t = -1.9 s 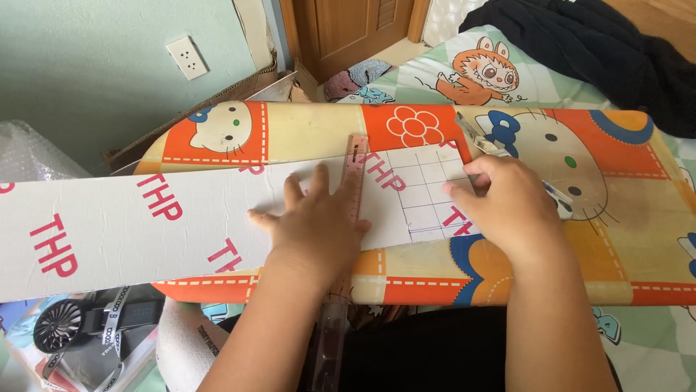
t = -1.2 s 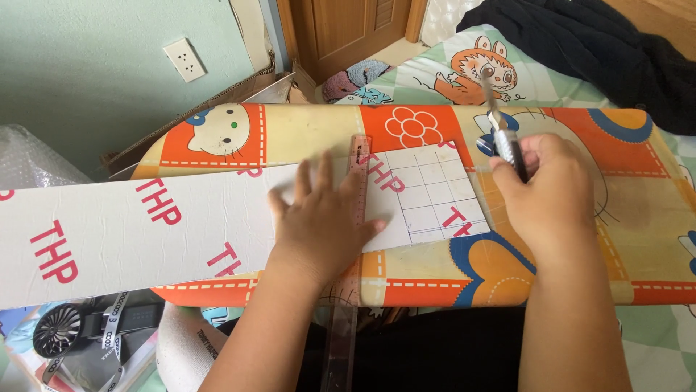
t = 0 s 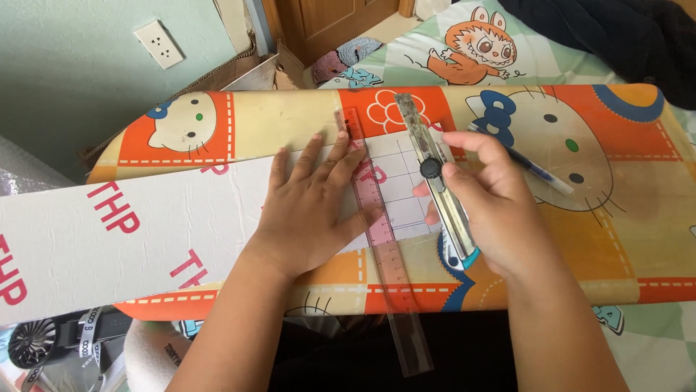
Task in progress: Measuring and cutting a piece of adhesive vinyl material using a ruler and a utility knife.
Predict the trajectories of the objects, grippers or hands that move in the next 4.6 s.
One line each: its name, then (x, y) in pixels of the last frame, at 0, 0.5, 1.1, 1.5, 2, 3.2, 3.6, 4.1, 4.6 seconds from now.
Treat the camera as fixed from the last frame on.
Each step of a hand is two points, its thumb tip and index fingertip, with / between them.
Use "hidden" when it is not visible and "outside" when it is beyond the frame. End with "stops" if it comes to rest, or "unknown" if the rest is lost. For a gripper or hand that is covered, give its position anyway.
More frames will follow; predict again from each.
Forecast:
utility knife: (439, 187) (428, 191) (455, 175) (459, 177) (451, 176) (449, 176) (437, 174) (397, 182) (388, 179)
left hand: (377, 208)/(360, 148) (376, 210)/(353, 147) (374, 204)/(346, 142) (375, 203)/(349, 143) (384, 209)/(350, 143) (386, 223)/(349, 144) stops
right hand: (447, 164)/(441, 140) (437, 176)/(434, 142) (463, 158)/(452, 142) (462, 169)/(463, 142) (454, 167)/(455, 141) (452, 168)/(454, 142) (432, 180)/(433, 145) (405, 203)/(391, 160) (398, 194)/(385, 154)

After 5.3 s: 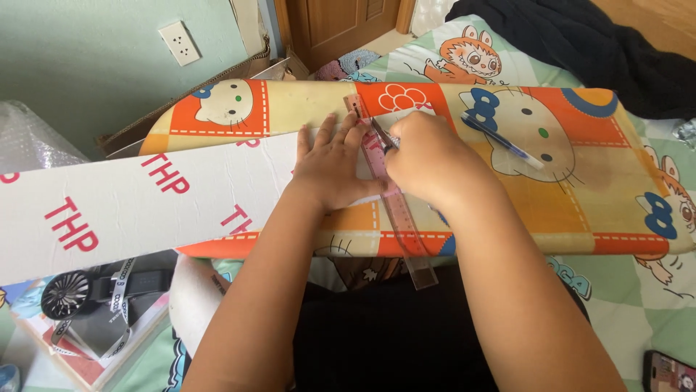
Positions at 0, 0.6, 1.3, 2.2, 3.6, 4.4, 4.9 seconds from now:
utility knife: (390, 143) (410, 164) (430, 199) (431, 228) (388, 153) stops
right hand: (398, 150)/(404, 171) (411, 152)/(418, 164) (438, 189)/(441, 197) (452, 246)/(452, 232) (397, 158)/(384, 135) (398, 163)/(388, 136) (400, 165)/(390, 140)

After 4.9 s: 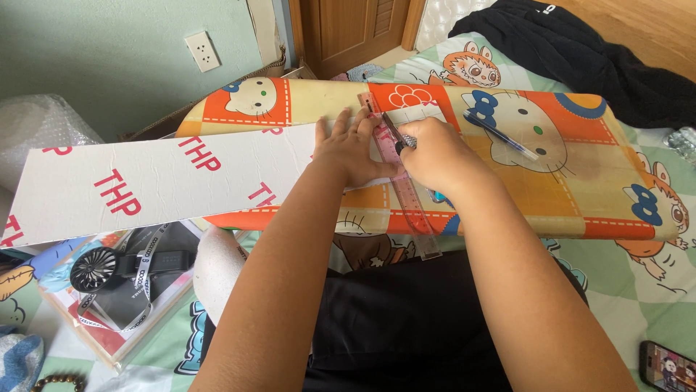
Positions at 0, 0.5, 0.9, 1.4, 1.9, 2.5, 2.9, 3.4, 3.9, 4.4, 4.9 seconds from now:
utility knife: (405, 142) (407, 147) (410, 151) (414, 158) (419, 170) (427, 189) (433, 199) (444, 214) (439, 162) (424, 142) (426, 142)
right hand: (414, 147)/(404, 128) (419, 150)/(405, 132) (422, 155)/(407, 136) (424, 162)/(409, 141) (429, 176)/(414, 152) (440, 201)/(419, 169) (443, 212)/(425, 178) (454, 226)/(433, 196) (450, 181)/(426, 149) (416, 147)/(429, 121) (415, 161)/(431, 118)

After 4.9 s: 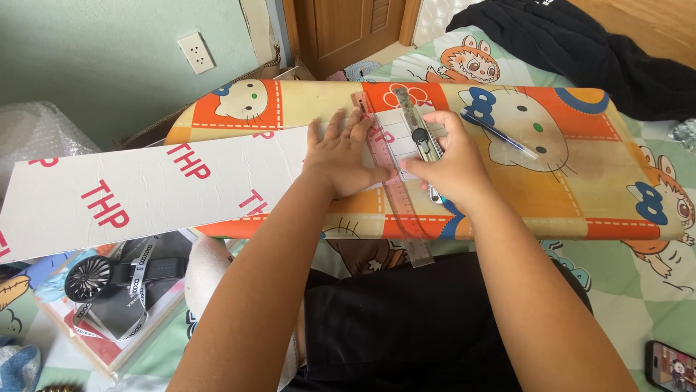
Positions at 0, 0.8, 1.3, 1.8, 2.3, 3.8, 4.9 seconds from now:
utility knife: (423, 145) (431, 144) (429, 147) (429, 146) (430, 146) (429, 146) (406, 141)
long white vinyl sheet with THP print: (220, 179) (230, 179) (233, 178) (234, 178) (234, 178) (234, 177) (228, 178)
right hand: (411, 165)/(427, 120) (428, 145)/(435, 123) (428, 154)/(430, 123) (432, 154)/(430, 124) (432, 155)/(430, 125) (433, 156)/(430, 124) (407, 154)/(401, 125)

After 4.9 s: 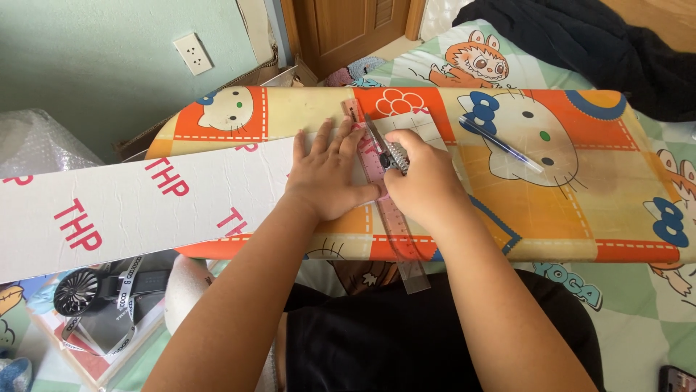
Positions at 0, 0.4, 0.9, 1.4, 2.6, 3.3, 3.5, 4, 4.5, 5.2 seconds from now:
utility knife: (393, 157) (384, 160) (384, 165) (386, 173) (400, 203) (410, 223) (412, 227) (424, 247) (426, 254) (431, 253)
right hand: (393, 172)/(389, 138) (386, 176)/(381, 143) (389, 179)/(382, 151) (388, 194)/(381, 164) (404, 223)/(394, 190) (418, 245)/(407, 205) (419, 251)/(412, 211) (428, 269)/(419, 227) (434, 273)/(422, 233) (437, 268)/(423, 234)

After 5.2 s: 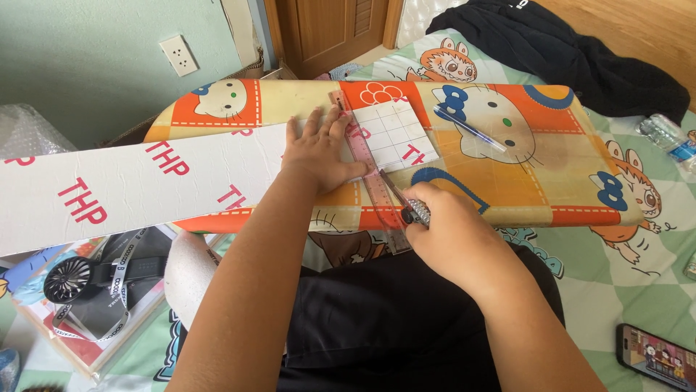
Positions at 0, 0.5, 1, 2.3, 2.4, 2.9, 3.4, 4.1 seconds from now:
utility knife: (415, 210) (426, 186) (370, 135) (384, 155) (385, 158) (395, 176) (402, 192) (411, 203)
right hand: (421, 220)/(408, 197) (436, 210)/(415, 174) (374, 150)/(365, 124) (392, 162)/(385, 140) (393, 166)/(386, 144) (404, 184)/(393, 159) (411, 203)/(397, 176) (418, 214)/(406, 184)

